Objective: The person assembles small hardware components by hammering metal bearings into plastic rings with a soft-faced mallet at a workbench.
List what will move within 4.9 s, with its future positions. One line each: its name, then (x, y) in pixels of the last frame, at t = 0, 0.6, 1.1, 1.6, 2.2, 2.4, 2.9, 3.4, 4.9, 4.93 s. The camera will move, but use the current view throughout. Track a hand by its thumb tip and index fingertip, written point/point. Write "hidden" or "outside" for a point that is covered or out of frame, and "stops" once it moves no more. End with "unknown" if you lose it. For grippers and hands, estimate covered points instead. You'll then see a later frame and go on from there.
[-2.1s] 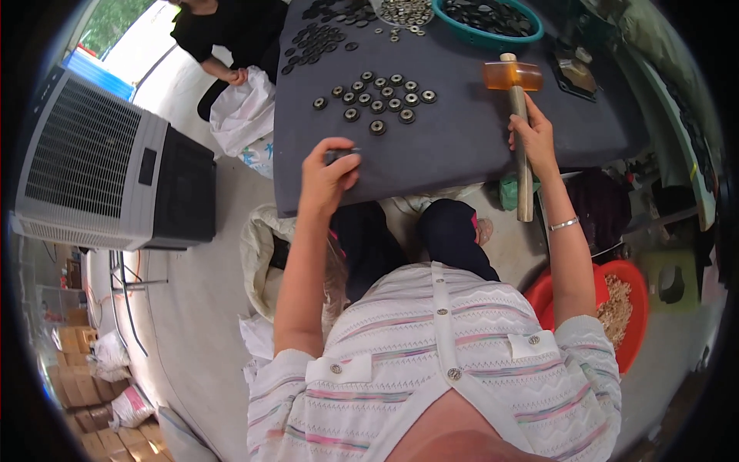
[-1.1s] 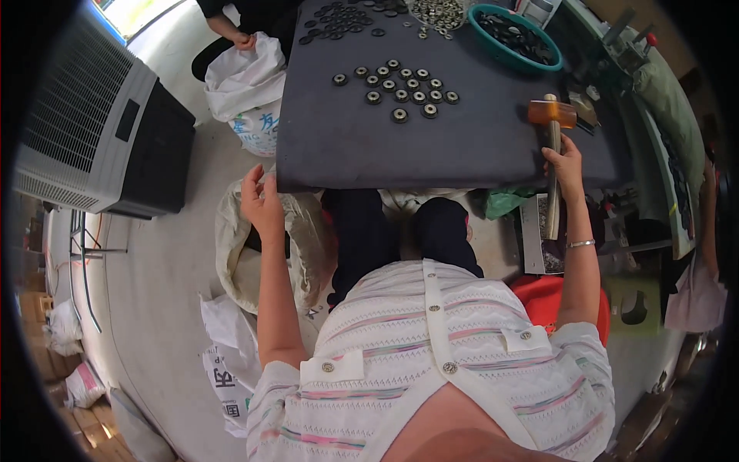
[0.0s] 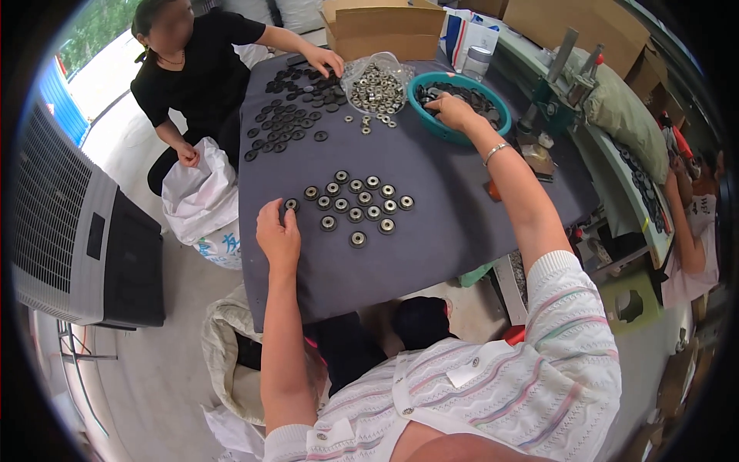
handful of black plastic caps: hidden hidden (451, 104) (362, 168) (292, 266) (294, 272) (275, 276) (278, 265) (299, 280) (300, 280)
flat black plastic ring: hidden hidden (255, 194) (255, 194) (255, 194) (249, 190) (300, 168) (651, 212) hidden hidden
left hand: (289, 209)/(280, 199) (289, 211)/(280, 201) (286, 210)/(279, 201) (294, 214)/(318, 205) (267, 249)/(280, 240) (269, 254)/(283, 247) (254, 258)/(270, 249) (257, 243)/(275, 235) (277, 259)/(295, 252) (277, 259)/(294, 252)
right hand: (437, 114)/(426, 102) (435, 112)/(423, 98) (447, 107)/(445, 101) (363, 180)/(363, 175) (259, 205)/(262, 199) (254, 199)/(254, 193) (308, 176)/(309, 159) (651, 210)/(658, 210) (358, 203)/(363, 172) (357, 204)/(363, 172)

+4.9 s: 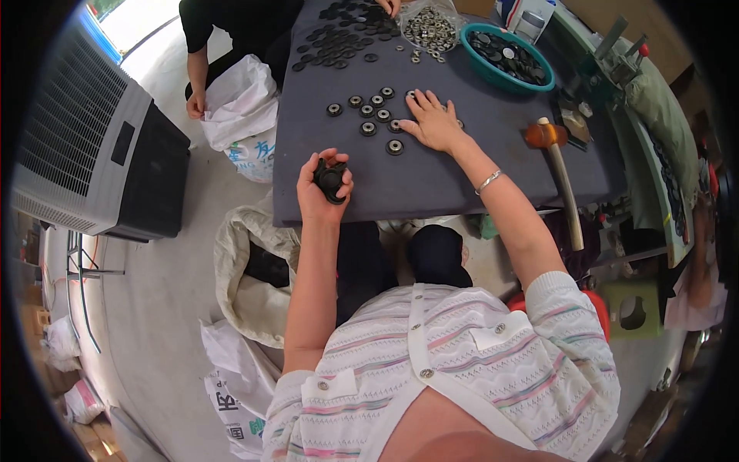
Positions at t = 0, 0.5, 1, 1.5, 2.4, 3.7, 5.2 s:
handful of black plastic caps: (330, 179) (330, 179) (329, 181) (328, 170) (333, 168) (337, 170) (314, 178)
round black plastic cap: hidden hidden hidden hidden (427, 172) (397, 171) (399, 175)
black ring with metal bearing: (368, 128) (367, 132) (365, 144) (364, 144) (364, 144) (364, 144) hidden
right hand: (398, 123)/(408, 97) (367, 146)/(368, 115) (357, 151)/(359, 121) (359, 193)/(346, 175) (432, 165)/(436, 165) (395, 178)/(395, 160) (373, 151)/(365, 133)

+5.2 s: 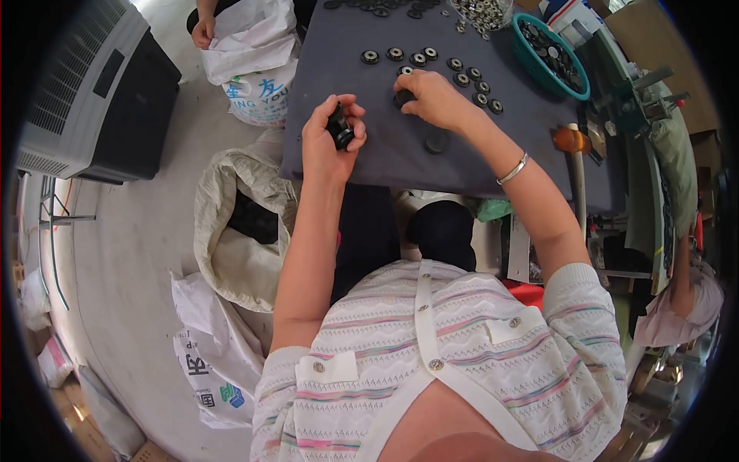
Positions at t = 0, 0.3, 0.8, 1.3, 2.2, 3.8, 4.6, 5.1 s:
handful of black plastic caps: (339, 126) (338, 126) (342, 120) (340, 128) (329, 109) (320, 105) (326, 103) (326, 100)
round black plastic cap: (404, 98) (404, 97) (400, 106) (395, 116) stops
round black plastic cap: hidden hidden hidden (354, 85) (372, 57) (357, 76) stops
round black plastic cap: hidden hidden hidden hidden hidden (352, 107) (407, 71) (396, 82)
left hand: (328, 98)/(351, 99) (325, 97)/(350, 98) (323, 89)/(347, 109) (307, 88)/(342, 110) (304, 81)/(328, 87) (302, 84)/(317, 86) (311, 84)/(326, 86) (308, 80)/(332, 76)
right hand: (405, 110)/(400, 89) (402, 108)/(399, 90) (365, 108)/(359, 86) (344, 78)/(349, 80) (374, 62)/(368, 50) (358, 116)/(364, 106) (408, 79)/(402, 64) (396, 90)/(398, 76)

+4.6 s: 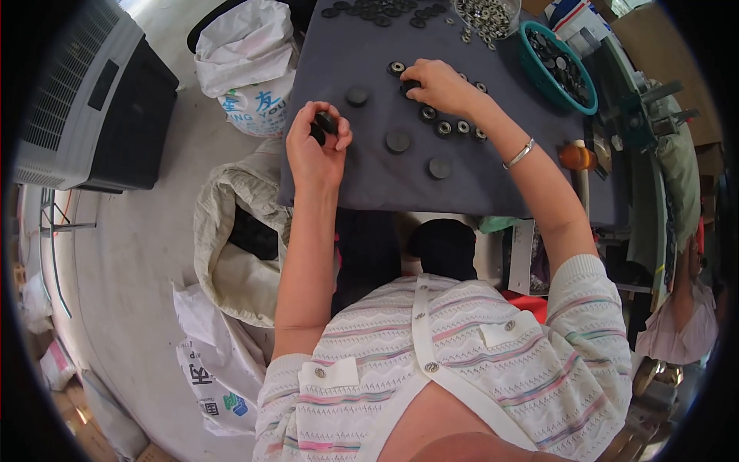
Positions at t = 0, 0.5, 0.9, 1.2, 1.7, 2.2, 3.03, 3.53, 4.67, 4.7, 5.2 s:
round black plastic cap: (410, 87) (398, 100) stops
round black plastic cap: hidden (329, 115) (351, 85) (368, 65) (397, 66) (380, 65) stops
round black plastic cap: hidden (314, 133) (328, 130) (323, 132) (320, 131) (319, 128) (431, 85) (446, 104) (428, 111) stops
left hand: (307, 104)/(323, 107) (305, 100)/(329, 96) (314, 100)/(330, 96) (320, 101)/(339, 93) (319, 101)/(338, 94) (303, 98)/(336, 90) (299, 97)/(344, 91) (314, 94)/(349, 92) (324, 97)/(345, 91) (322, 98)/(343, 92) (314, 103)/(334, 96)
right hand: (411, 95)/(404, 78) (398, 108)/(400, 92) (344, 129)/(333, 113) (372, 81)/(365, 63) (401, 75)/(395, 59) (379, 75)/(377, 60) (418, 95)/(420, 77) (439, 114)/(432, 93) (438, 145)/(443, 124) (439, 146)/(443, 126) (562, 78)/(570, 69)

